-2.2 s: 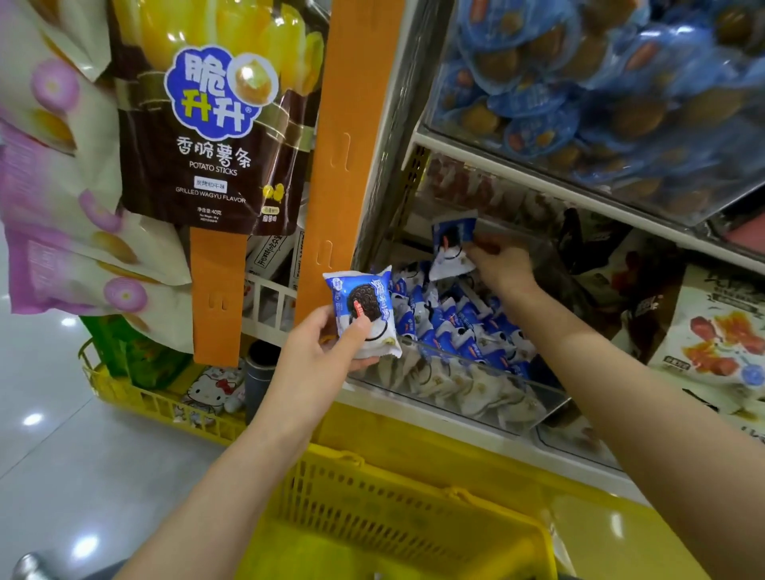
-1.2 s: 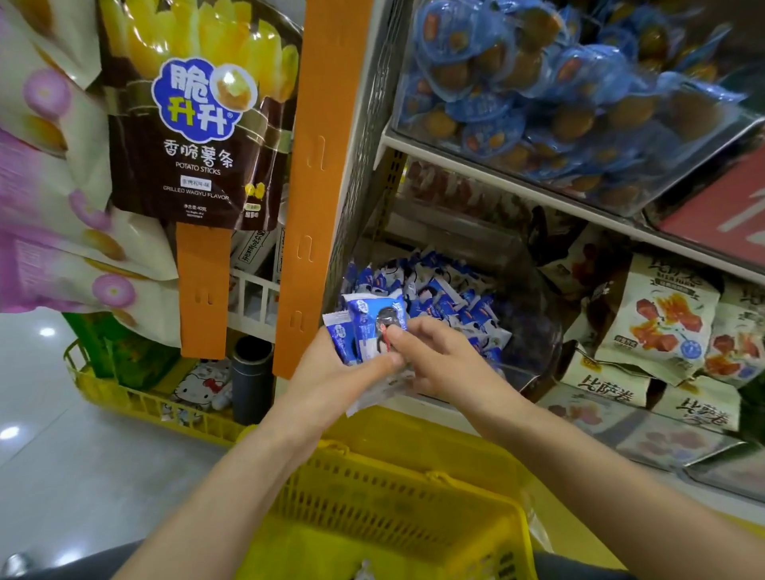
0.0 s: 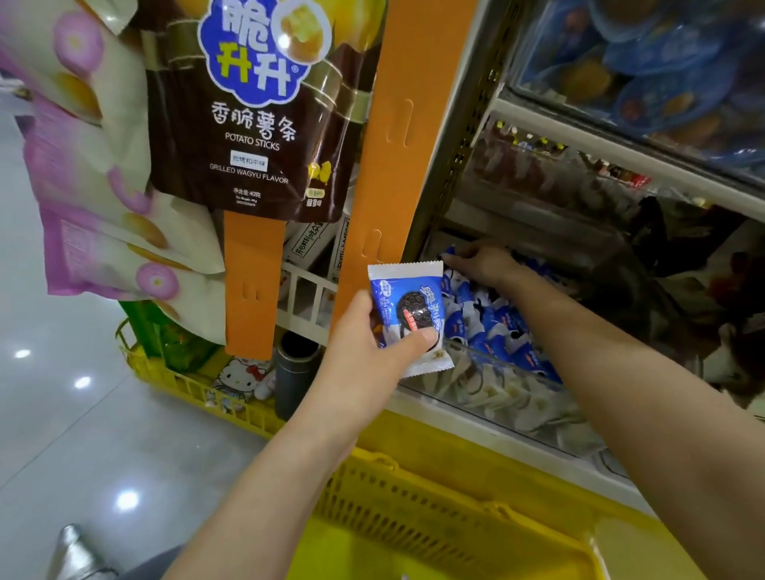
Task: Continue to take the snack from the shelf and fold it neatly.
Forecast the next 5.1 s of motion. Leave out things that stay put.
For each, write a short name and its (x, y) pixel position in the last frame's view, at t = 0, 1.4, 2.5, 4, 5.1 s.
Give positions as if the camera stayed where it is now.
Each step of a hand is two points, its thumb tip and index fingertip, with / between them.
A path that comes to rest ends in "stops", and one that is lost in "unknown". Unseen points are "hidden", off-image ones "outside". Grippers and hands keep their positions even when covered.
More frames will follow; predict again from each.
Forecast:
blue and white cookie packet: (410, 318) (469, 485) (489, 517) (514, 453) (486, 480)
left hand: (437, 327)/(414, 294) (476, 420)/(473, 440) (489, 445)/(493, 473) (520, 475)/(512, 431) (476, 438)/(471, 451)
right hand: (441, 255)/(453, 275) (488, 441)/(485, 443) (496, 467)/(497, 472) (516, 443)/(503, 428) (484, 468)/(477, 437)

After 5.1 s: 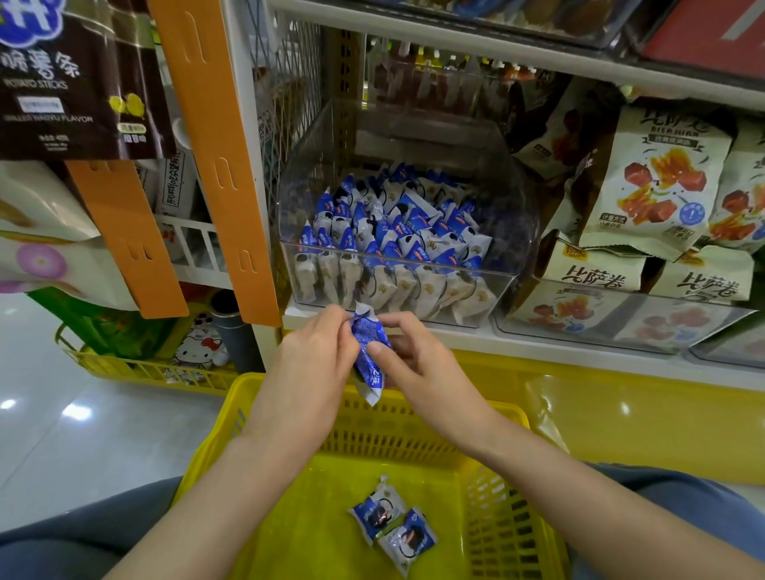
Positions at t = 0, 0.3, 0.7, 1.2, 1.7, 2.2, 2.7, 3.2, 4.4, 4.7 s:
blue and white cookie packet: (369, 353) (369, 330) (361, 320) (422, 210) (376, 175) (357, 185) hidden hidden hidden hidden
blue and white cookie packet: hidden hidden hidden hidden hidden hidden hidden (405, 195) (369, 406) (378, 385)
left hand: (353, 321)/(355, 334) (344, 299)/(362, 310) (346, 293)/(351, 309) (340, 233)/(345, 208) (343, 246)/(346, 266) (341, 245)/(349, 259) (341, 250)/(347, 260) (344, 252)/(350, 262) (361, 345)/(359, 372) (381, 356)/(380, 363)
right hand: (365, 343)/(360, 322) (359, 348)/(376, 297) (350, 345)/(360, 320) (427, 201)/(425, 221) (373, 171)/(385, 182) (346, 191)/(367, 200) (404, 187)/(414, 198) (403, 182)/(408, 192) (364, 364)/(365, 367) (389, 339)/(393, 349)

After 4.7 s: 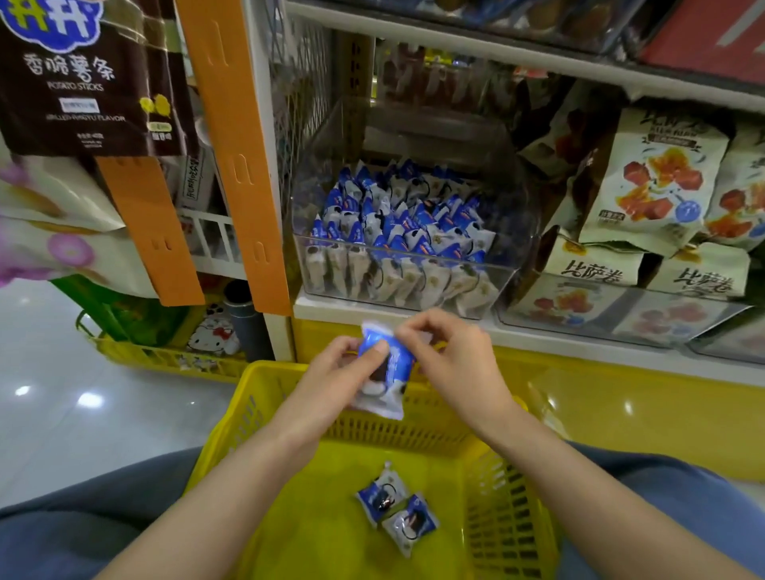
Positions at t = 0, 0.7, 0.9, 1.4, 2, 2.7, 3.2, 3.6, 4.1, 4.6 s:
blue and white cookie packet: (384, 371) (373, 388) (376, 391) (380, 328) (395, 338) (393, 348) (384, 362) (389, 348) (381, 336) (373, 330)
left hand: (388, 343)/(386, 350) (367, 351)/(372, 369) (371, 348)/(372, 371) (350, 319)/(371, 338) (370, 333)/(367, 316) (371, 351)/(381, 332) (373, 337)/(370, 330) (376, 331)/(372, 312) (362, 321)/(387, 316) (365, 306)/(373, 308)
right hand: (395, 328)/(398, 337) (369, 358)/(370, 353) (369, 358)/(374, 365) (398, 331)/(398, 330) (396, 339)/(387, 325) (376, 358)/(396, 334) (368, 368)/(382, 348) (382, 348)/(393, 319) (377, 338)/(374, 309) (360, 353)/(374, 318)

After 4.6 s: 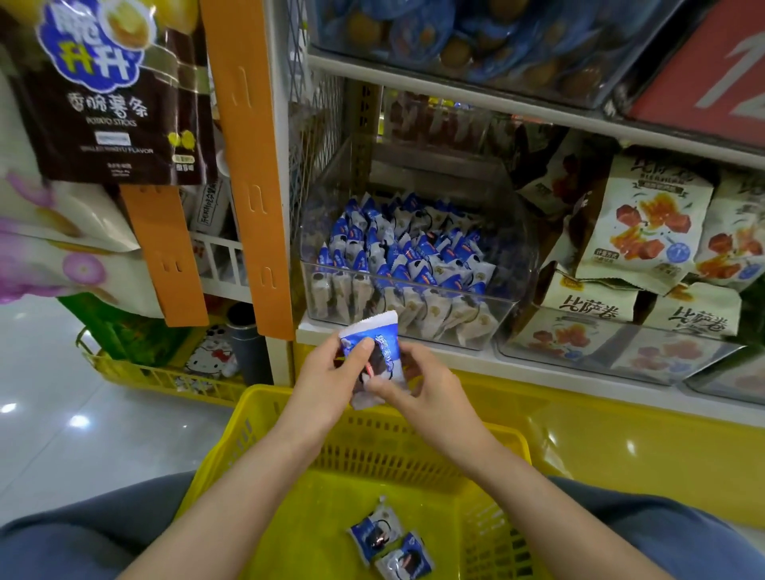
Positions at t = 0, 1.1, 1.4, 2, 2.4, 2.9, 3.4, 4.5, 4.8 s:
blue and white cookie packet: (374, 358) (396, 211) (391, 217) hidden hidden hidden hidden hidden hidden
blue and white cookie packet: hidden hidden hidden hidden hidden (401, 193) (399, 347) (377, 393) (376, 407)
left hand: (367, 333)/(376, 335) (363, 268)/(360, 281) (363, 265)/(360, 281) (367, 266)/(364, 278) (366, 266)/(364, 279) (358, 253)/(364, 241) (400, 336)/(412, 314) (370, 347)/(372, 358) (369, 348)/(373, 368)
right hand: (361, 380)/(376, 345) (394, 219)/(410, 217) (385, 221)/(397, 231) (429, 218)/(442, 232) (416, 232)/(427, 224) (406, 183)/(410, 158) (405, 325)/(402, 320) (371, 362)/(371, 357) (371, 358)/(373, 362)

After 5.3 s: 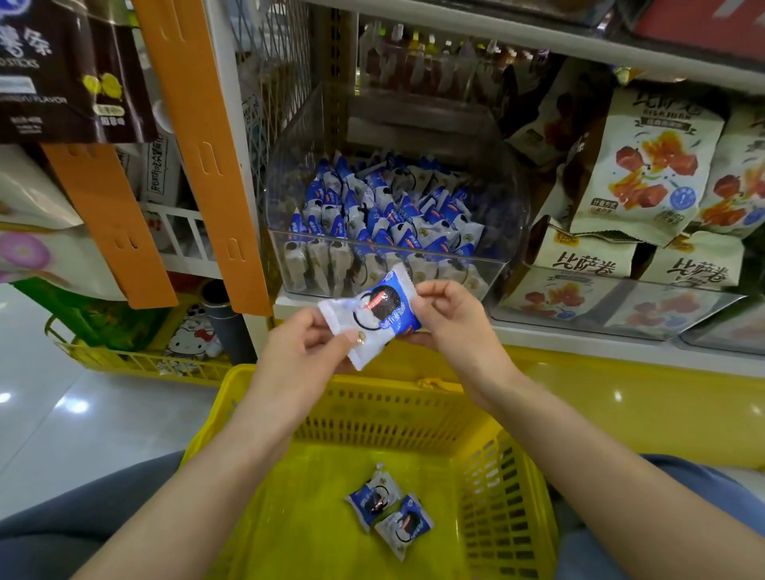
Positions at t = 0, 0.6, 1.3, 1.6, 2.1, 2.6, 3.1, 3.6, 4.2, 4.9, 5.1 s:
blue and white cookie packet: (374, 315) (375, 377) (364, 305) (351, 310) (378, 321) (368, 339) (366, 349) (381, 316) (346, 321) (388, 291) (425, 182)
left hand: (355, 328)/(356, 314) (362, 327)/(364, 335) (333, 293)/(373, 318) (343, 300)/(351, 287) (383, 334)/(371, 299) (356, 321)/(357, 301) (347, 313)/(346, 305) (381, 320)/(377, 295) (336, 283)/(349, 288) (342, 254)/(353, 255) (351, 223)/(352, 195)
right hand: (410, 295)/(410, 291) (372, 326)/(370, 329) (392, 312)/(388, 307) (372, 331)/(369, 307) (384, 312)/(384, 304) (357, 345)/(371, 325) (352, 357)/(364, 332) (370, 332)/(377, 295) (364, 340)/(367, 315) (393, 297)/(390, 283) (427, 185)/(437, 164)

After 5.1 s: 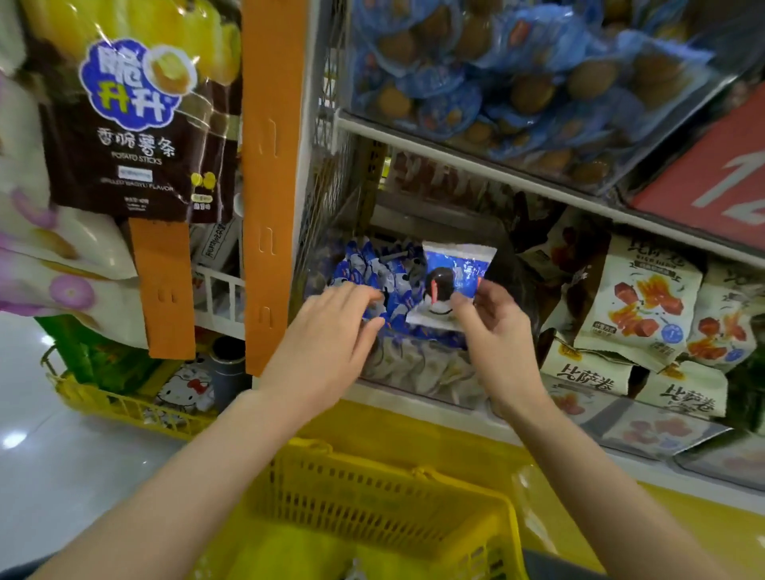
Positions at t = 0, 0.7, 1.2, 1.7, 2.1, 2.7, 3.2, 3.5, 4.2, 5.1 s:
blue and white cookie packet: (449, 286) (410, 263) hidden hidden hidden hidden hidden hidden hidden hidden
blue and white cookie packet: hidden hidden hidden hidden (441, 255) (388, 377) (367, 448) (371, 469) (382, 444) (416, 394)
left hand: (383, 314)/(385, 288) (369, 319)/(362, 333) (370, 318)/(369, 331) (371, 320)/(372, 335) (370, 318)/(372, 332) (377, 327)/(382, 331) (371, 390)/(369, 413) (365, 408)/(373, 425) (372, 410)/(385, 414) (375, 396)/(376, 395)
right hand: (452, 290)/(461, 272) (402, 266)/(419, 260) (417, 248)/(420, 257) (431, 281)/(446, 281) (441, 241)/(447, 243) (394, 345)/(395, 342) (378, 409)/(381, 414) (374, 420)/(377, 425) (373, 460)/(378, 415) (430, 368)/(430, 368)

